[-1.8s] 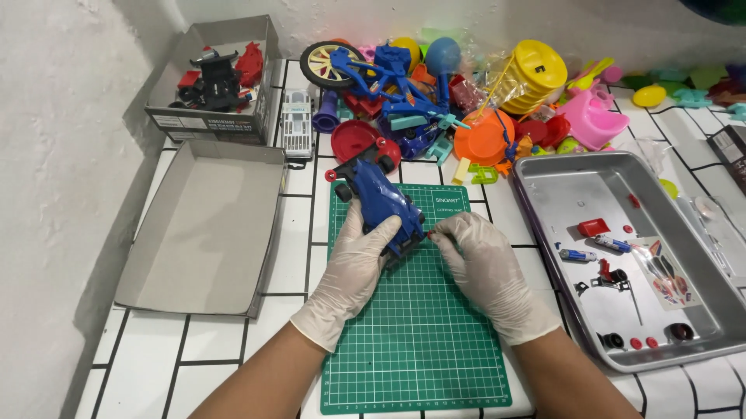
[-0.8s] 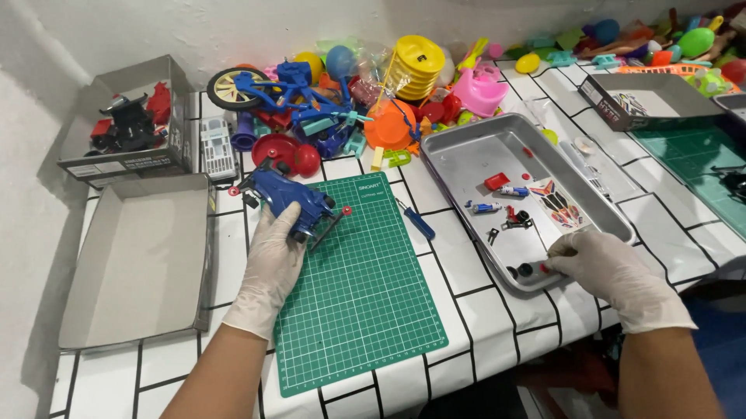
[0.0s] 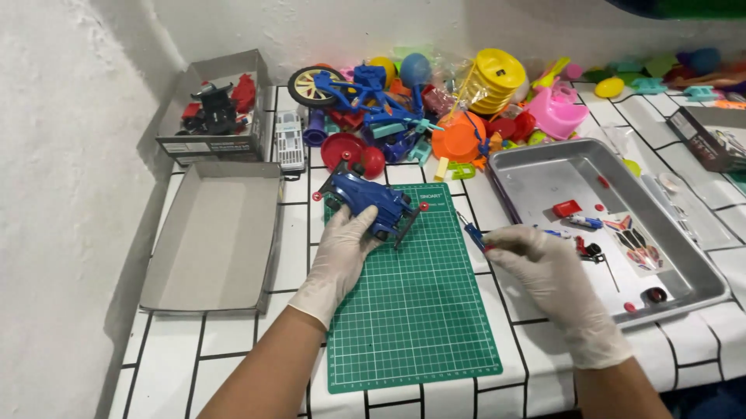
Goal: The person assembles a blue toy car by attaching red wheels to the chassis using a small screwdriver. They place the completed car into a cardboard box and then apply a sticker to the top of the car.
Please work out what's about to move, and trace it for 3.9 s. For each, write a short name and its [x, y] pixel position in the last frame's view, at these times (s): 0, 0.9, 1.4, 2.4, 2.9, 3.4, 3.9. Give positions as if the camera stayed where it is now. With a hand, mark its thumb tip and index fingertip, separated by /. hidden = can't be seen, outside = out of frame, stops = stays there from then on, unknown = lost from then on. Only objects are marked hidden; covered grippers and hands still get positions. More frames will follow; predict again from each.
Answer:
blue toy car: [369, 203] [362, 195] [363, 196] [353, 195] [362, 198] stops
small blue-handled screwdriver: [473, 235] [473, 235] [473, 235] [475, 232] [458, 219] [449, 219] [451, 217]
small red wheel: [488, 248] [395, 240] [394, 241] [371, 260] [371, 260] hidden hidden
left hand: [378, 205]/[367, 192] [381, 198]/[360, 183] [383, 200]/[358, 185] [367, 194]/[348, 177] [398, 206]/[367, 179] [401, 207]/[364, 179] [396, 212]/[371, 184]
right hand: [484, 258]/[485, 238] [394, 249]/[394, 233] [392, 249]/[394, 234] [472, 241]/[482, 234] [462, 227]/[457, 211] [453, 225]/[446, 212] [449, 223]/[449, 211]

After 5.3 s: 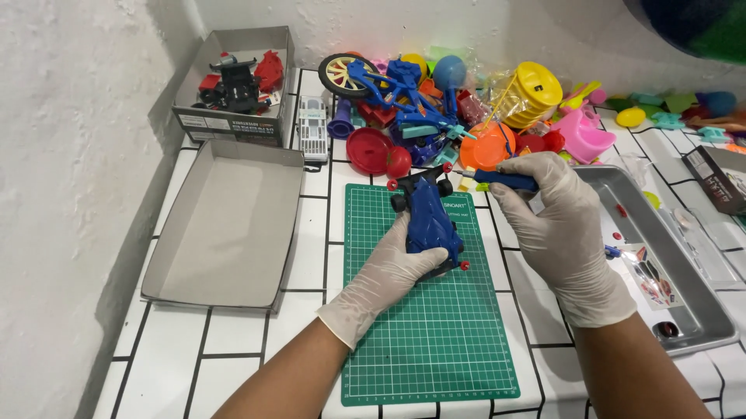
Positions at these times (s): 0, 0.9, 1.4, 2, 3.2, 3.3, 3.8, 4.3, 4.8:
blue toy car: [429, 222] [429, 222] [429, 223] [432, 224] [431, 227] [431, 227] [429, 227] [405, 208] [365, 187]
small blue-handled screwdriver: [499, 178] [490, 183] [495, 178] [461, 192] [437, 206] [437, 206] [436, 204] [491, 186] [452, 240]
left hand: [448, 248]/[434, 204] [447, 249]/[438, 204] [447, 253]/[439, 210] [449, 253]/[440, 207] [449, 254]/[435, 205] [449, 252]/[435, 202] [448, 255]/[435, 206] [427, 228]/[404, 186] [393, 190]/[365, 168]
right hand: [495, 184]/[503, 167] [483, 188]/[488, 171] [488, 184]/[503, 167] [465, 199]/[477, 179] [439, 211]/[442, 191] [438, 210]/[442, 190] [430, 212]/[449, 188] [496, 185]/[504, 174] [449, 241]/[447, 235]

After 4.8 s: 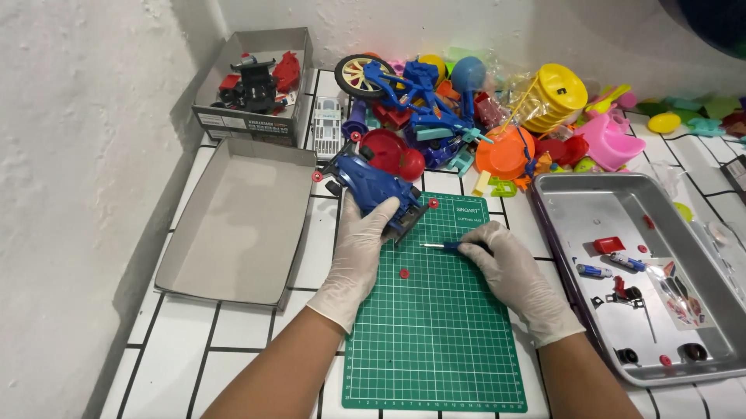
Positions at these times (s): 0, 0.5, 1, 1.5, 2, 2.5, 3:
blue toy car: [375, 190] [375, 186] [377, 186] [385, 192] [395, 193] stops
small red wheel: [404, 274] [405, 274] [403, 276] [432, 242] stops
left hand: [403, 194]/[376, 171] [395, 192]/[375, 173] [400, 200]/[381, 178] [412, 208]/[383, 180] [427, 213]/[404, 188] stops
right hand: [461, 247]/[459, 241] [407, 284]/[409, 269] [406, 282]/[405, 274] [433, 247]/[434, 236] stops

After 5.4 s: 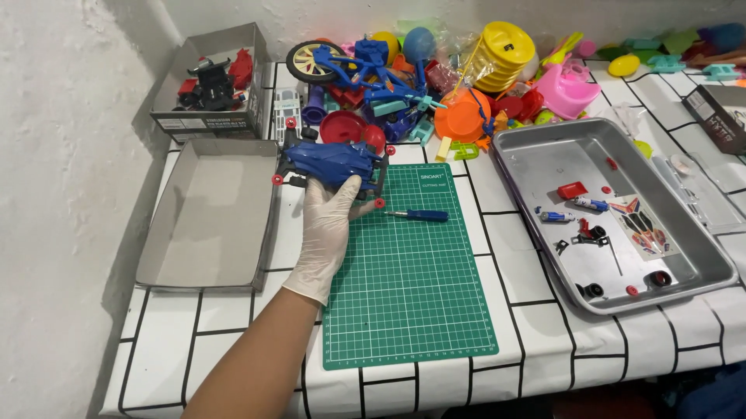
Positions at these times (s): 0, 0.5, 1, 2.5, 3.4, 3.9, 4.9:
blue toy car: [333, 164] [337, 165] [339, 166] [339, 170] [343, 169] stops
left hand: [357, 178]/[340, 160] [360, 180]/[344, 164] [362, 178]/[347, 163] [361, 184]/[349, 165] [372, 183]/[352, 163] stops

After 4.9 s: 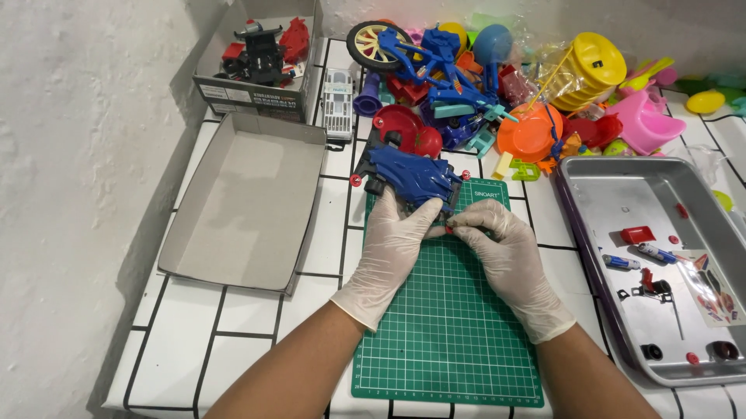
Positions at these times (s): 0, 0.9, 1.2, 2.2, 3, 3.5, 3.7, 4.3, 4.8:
blue toy car: [411, 177] [414, 177] [413, 176] [402, 171] [397, 170] [411, 179] stops
right hand: [453, 229]/[450, 222] [452, 228]/[452, 225] [451, 228]/[453, 226] [457, 254]/[455, 248] [457, 237]/[455, 235] [458, 226]/[456, 227] [458, 226]/[455, 226] [454, 226]/[453, 226] [453, 229]/[452, 226]

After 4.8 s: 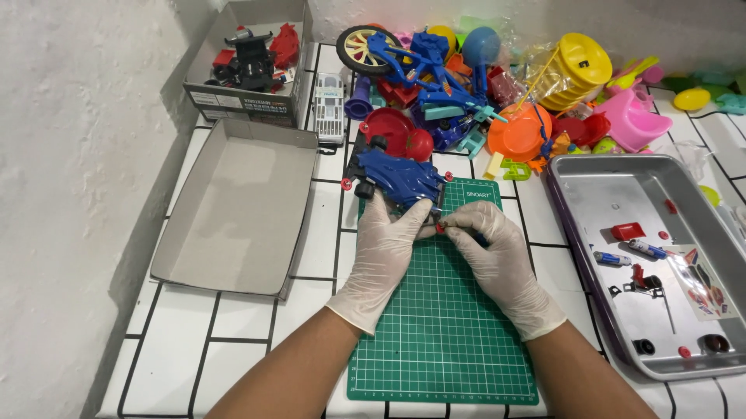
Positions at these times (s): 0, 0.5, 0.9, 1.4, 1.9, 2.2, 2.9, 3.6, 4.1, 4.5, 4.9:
blue toy car: [399, 178] [401, 179] [404, 180] [379, 173] [382, 172] [384, 172] [393, 174] [394, 176] [396, 177] [392, 173] [392, 170]
small blue-handled screwdriver: [474, 236] [474, 236] [474, 236] [470, 238] [499, 224] [499, 224] [494, 227] [484, 231] [484, 235] [489, 233] [495, 242]
small red wheel: [441, 228] [440, 229] [438, 231] [426, 215] [425, 215] [427, 217] [427, 221] [424, 221] [425, 223] [424, 220] [409, 236]
left hand: [435, 195]/[400, 167] [440, 198]/[408, 173] [437, 202]/[410, 182] [412, 187]/[389, 168] [413, 189]/[388, 167] [414, 191]/[387, 165] [422, 194]/[398, 167] [417, 196]/[394, 175] [425, 195]/[404, 178] [419, 194]/[398, 173] [418, 185]/[401, 159]
right hand: [444, 229]/[444, 226] [445, 229]/[446, 225] [443, 231]/[445, 229] [468, 244]/[469, 228] [477, 228]/[477, 214] [478, 228]/[475, 215] [475, 237]/[474, 220] [468, 236]/[472, 224] [465, 231]/[476, 237] [472, 224]/[480, 236] [477, 226]/[476, 225]

